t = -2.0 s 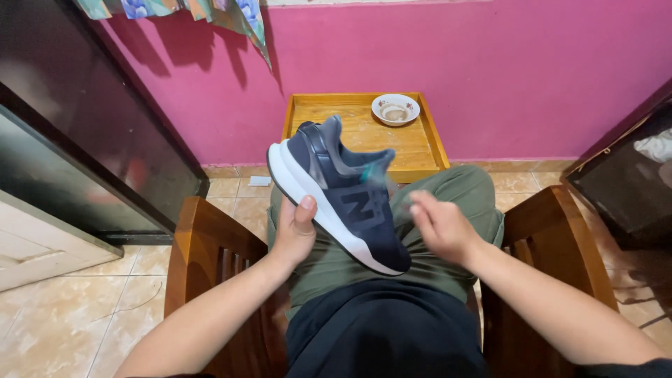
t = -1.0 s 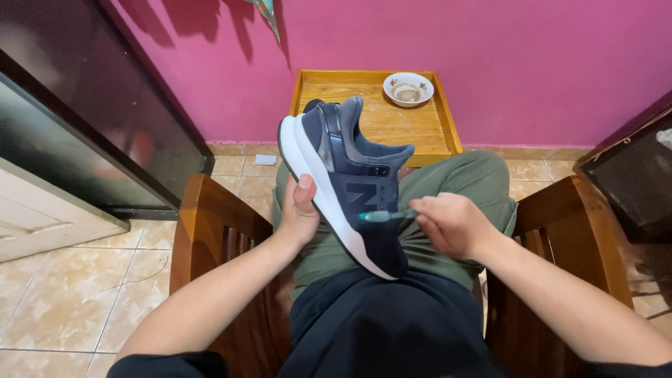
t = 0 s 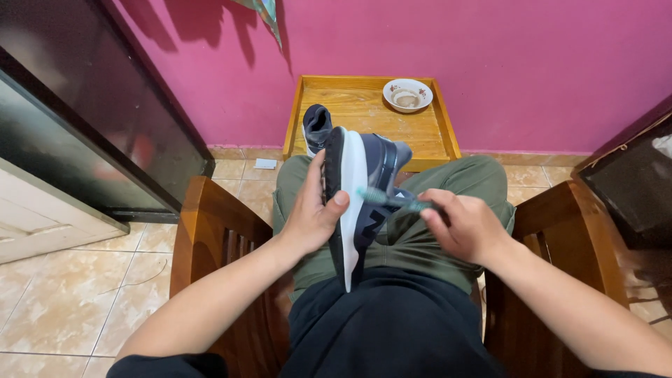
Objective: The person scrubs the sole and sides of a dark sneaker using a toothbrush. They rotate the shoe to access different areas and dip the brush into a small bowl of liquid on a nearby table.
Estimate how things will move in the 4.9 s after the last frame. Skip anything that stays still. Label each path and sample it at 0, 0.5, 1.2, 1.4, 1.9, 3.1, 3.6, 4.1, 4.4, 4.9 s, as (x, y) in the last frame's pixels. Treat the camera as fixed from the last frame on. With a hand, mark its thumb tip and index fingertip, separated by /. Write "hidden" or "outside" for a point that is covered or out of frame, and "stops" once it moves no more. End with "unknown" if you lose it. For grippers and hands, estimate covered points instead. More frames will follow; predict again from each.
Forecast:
navy sneaker with white midsole: (359, 200) (360, 205) (356, 196) (356, 190) (331, 167) (320, 149) (344, 191) (412, 174) (406, 171) (399, 159)
teal and clear toothbrush: (401, 202) (396, 206) (407, 188) (392, 221) (405, 197) (390, 195) (440, 159) (536, 134) (534, 132) (526, 128)
left hand: (349, 192)/(325, 150) (360, 196)/(335, 144) (340, 192)/(320, 152) (343, 194)/(320, 149) (294, 176)/(276, 140) (343, 195)/(267, 149) (358, 231)/(343, 188) (370, 234)/(350, 164) (364, 230)/(349, 155) (362, 215)/(337, 151)
right hand: (427, 214)/(422, 195) (432, 211)/(423, 201) (436, 203)/(431, 187) (419, 222)/(406, 212) (426, 207)/(418, 198) (412, 213)/(409, 204) (429, 187)/(408, 186) (486, 147)/(487, 153) (477, 160)/(482, 158) (501, 158)/(489, 161)

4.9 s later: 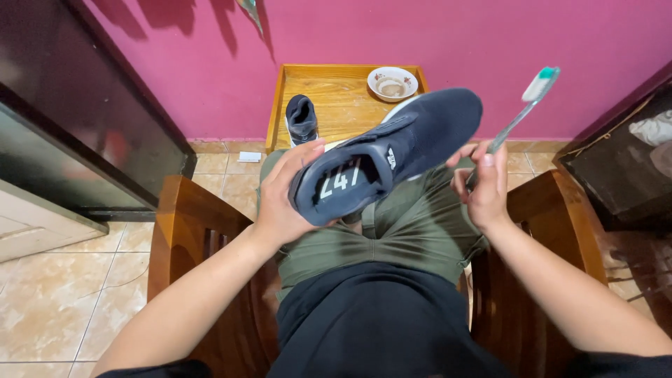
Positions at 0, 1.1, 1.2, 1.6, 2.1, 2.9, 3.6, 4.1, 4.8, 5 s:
navy sneaker with white midsole: (386, 155) (367, 143) (371, 148) (365, 125) (345, 121) (338, 135) (341, 150) stops
navy sneaker with white midsole: (301, 121) (301, 121) (301, 121) (301, 121) (306, 88) (298, 96) (309, 59) (346, 74) (366, 66) (366, 66)
teal and clear toothbrush: (516, 120) (424, 134) (429, 140) (411, 99) (367, 96) (360, 110) (380, 100) (417, 79) (428, 38) (424, 17)
left hand: (349, 215)/(321, 148) (381, 191)/(355, 166) (385, 193)/(366, 164) (360, 160)/(344, 125) (332, 137)/(309, 111) (313, 130)/(294, 125) (290, 109)/(286, 110) (291, 111)/(311, 114) (298, 109)/(300, 95) (298, 110)/(297, 98)
right hand: (490, 151)/(478, 154) (367, 170)/(397, 162) (378, 162)/(400, 162) (371, 122)/(390, 125) (347, 115)/(362, 118) (331, 142)/(357, 129) (347, 114)/(358, 115) (356, 114)/(383, 102) (373, 73)/(395, 64) (405, 37)/(390, 38)

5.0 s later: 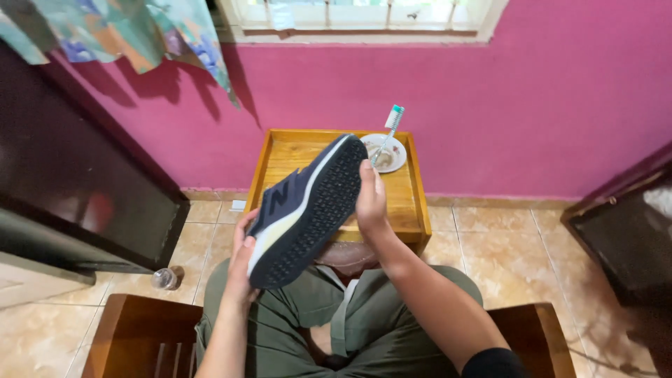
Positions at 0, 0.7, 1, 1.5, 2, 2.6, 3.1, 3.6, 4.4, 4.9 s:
navy sneaker with white midsole: (308, 211) (299, 191) (312, 207) (305, 196) (309, 159) (296, 161) (294, 162) (301, 165) stops
teal and clear toothbrush: (384, 140) (421, 157) (418, 155) (395, 149) (379, 168) (375, 154) (373, 154) (387, 139) (386, 143) (417, 127)
left hand: (247, 233)/(252, 210) (253, 253)/(231, 184) (271, 266)/(230, 206) (295, 256)/(252, 202) (312, 203)/(270, 167) (302, 194)/(262, 169) (301, 194)/(259, 171) (306, 199)/(265, 173) (304, 200)/(265, 176) (302, 203)/(262, 177)
right hand: (363, 162)/(350, 155) (373, 161)/(379, 175) (357, 162)/(384, 177) (394, 175)/(387, 187) (383, 189)/(385, 180) (375, 167)/(378, 161) (372, 168)/(374, 160) (393, 161)/(393, 148) (389, 165)/(390, 152) (412, 151)/(416, 142)

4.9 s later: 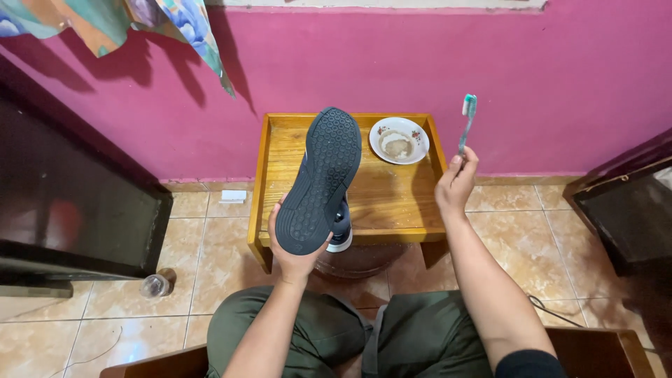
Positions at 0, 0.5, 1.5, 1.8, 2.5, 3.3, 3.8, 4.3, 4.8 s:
navy sneaker with white midsole: (319, 181) (319, 183) (338, 213) (338, 232) outside outside outside outside outside
teal and clear toothbrush: (466, 128) (439, 137) (402, 164) (382, 204) (454, 363) (459, 374) outside (478, 372) outside
left hand: (331, 230)/(280, 202) (333, 233)/(279, 206) (335, 271)/(287, 242) (328, 295)/(273, 269) outside outside outside outside outside
right hand: (459, 158)/(463, 146) (443, 163)/(444, 156) (429, 193)/(416, 181) (421, 224)/(407, 217) outside outside outside outside outside

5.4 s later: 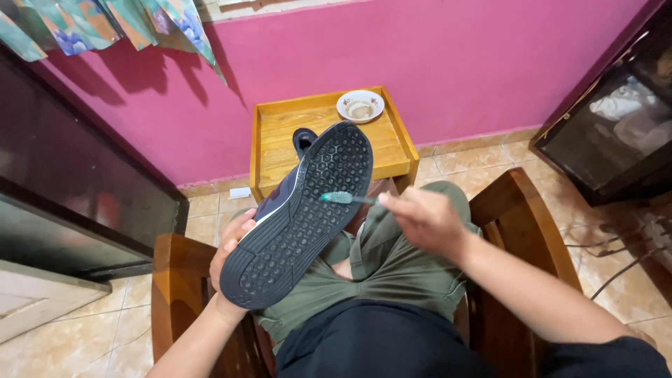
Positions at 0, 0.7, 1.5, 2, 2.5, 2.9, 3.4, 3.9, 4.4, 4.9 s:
navy sneaker with white midsole: (299, 216) (291, 215) (297, 201) (336, 208) (355, 233) (357, 214) (304, 197) (296, 193) (291, 191) (303, 196)
teal and clear toothbrush: (357, 198) (381, 172) (381, 179) (431, 133) (393, 182) (469, 162) (386, 142) (371, 177) (365, 165) (341, 206)
left hand: (259, 246)/(240, 228) (218, 238)/(243, 215) (281, 289)/(240, 212) (307, 269)/(256, 209) (343, 288)/(315, 217) (337, 267)/(301, 200) (282, 244)/(251, 202) (278, 242)/(244, 199) (275, 238)/(240, 200) (283, 240)/(251, 204)
right hand: (397, 214)/(384, 205) (403, 188)/(404, 205) (402, 193)/(395, 182) (421, 167)/(416, 182) (380, 211)/(379, 207) (415, 196)/(406, 189) (416, 168)/(403, 152) (405, 194)/(385, 185) (397, 188)/(382, 176) (383, 214)/(361, 208)

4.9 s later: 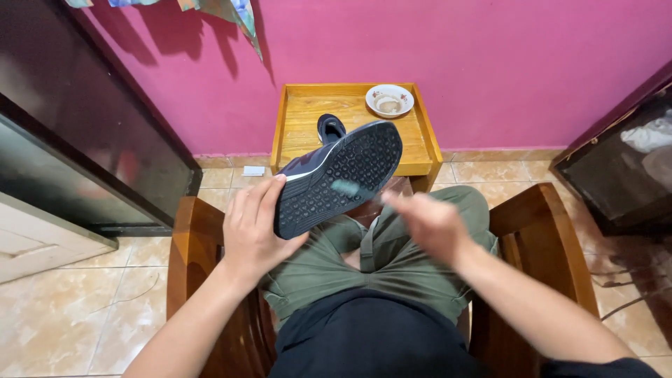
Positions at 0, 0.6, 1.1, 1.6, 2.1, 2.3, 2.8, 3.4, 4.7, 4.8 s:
navy sneaker with white midsole: (335, 178) (333, 185) (339, 192) (335, 188) (334, 186) (334, 185) (336, 186) (333, 183) (339, 188) (338, 188)
teal and clear toothbrush: (368, 195) (388, 171) (359, 199) (403, 162) (362, 200) (390, 171) (384, 174) (404, 163) (407, 155) (376, 187)
left hand: (307, 219)/(285, 178) (309, 218)/(292, 180) (321, 224)/(310, 186) (315, 222)/(300, 182) (310, 222)/(294, 181) (311, 223)/(294, 181) (313, 224)/(296, 182) (311, 220)/(288, 179) (318, 222)/(300, 182) (319, 223)/(301, 183)
right hand: (409, 209)/(388, 199) (415, 197)/(402, 183) (385, 223)/(374, 209) (419, 194)/(415, 173) (388, 222)/(377, 209) (411, 195)/(398, 181) (410, 199)/(399, 182) (422, 188)/(413, 171) (423, 188)/(416, 171) (396, 210)/(391, 199)

